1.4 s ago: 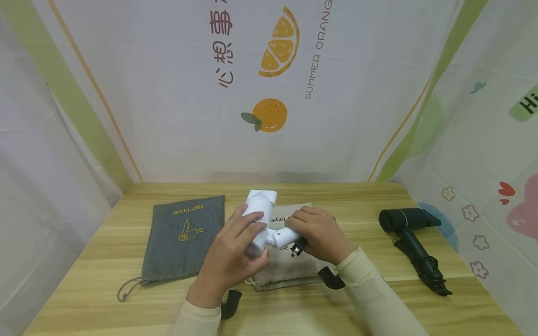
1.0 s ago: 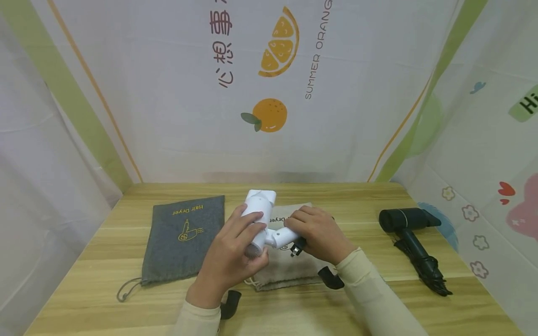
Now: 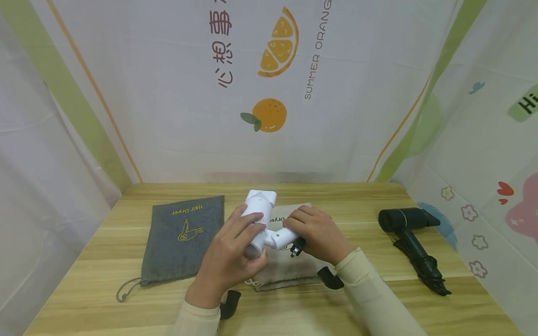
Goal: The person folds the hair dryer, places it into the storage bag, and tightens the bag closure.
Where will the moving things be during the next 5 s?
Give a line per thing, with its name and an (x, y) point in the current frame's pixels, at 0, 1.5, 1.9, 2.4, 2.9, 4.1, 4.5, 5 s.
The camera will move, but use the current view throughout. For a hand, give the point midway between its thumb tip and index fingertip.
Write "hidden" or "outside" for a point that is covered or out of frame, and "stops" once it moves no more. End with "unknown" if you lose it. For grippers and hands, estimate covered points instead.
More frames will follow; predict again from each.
right hand: (284, 233) (281, 229) (282, 230) (282, 230) (283, 227) (285, 221) stops

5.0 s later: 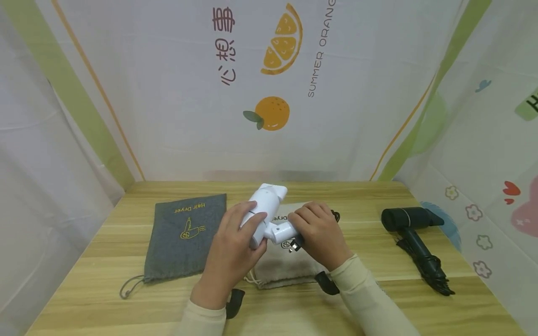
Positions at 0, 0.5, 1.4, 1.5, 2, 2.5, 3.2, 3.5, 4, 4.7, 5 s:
white folding hair dryer: (270, 216) (271, 217) (273, 219) (273, 219) (276, 221) stops
left hand: (260, 228) (261, 231) (263, 235) (263, 234) (266, 235) stops

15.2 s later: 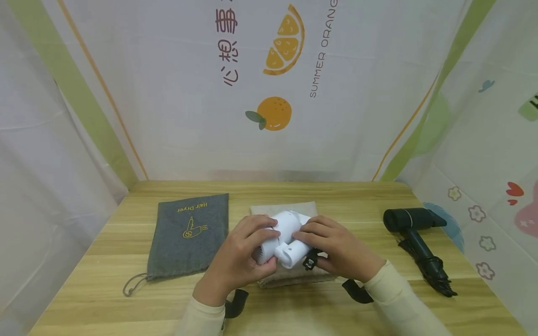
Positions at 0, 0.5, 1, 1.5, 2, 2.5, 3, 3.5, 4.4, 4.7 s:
white folding hair dryer: (287, 235) (288, 235) (288, 234) (288, 232) (291, 229) (293, 228) (297, 227) (296, 229) stops
left hand: (272, 248) (273, 247) (271, 243) (270, 241) (266, 240) (239, 246) (216, 248) (187, 266) (179, 269) (178, 264)

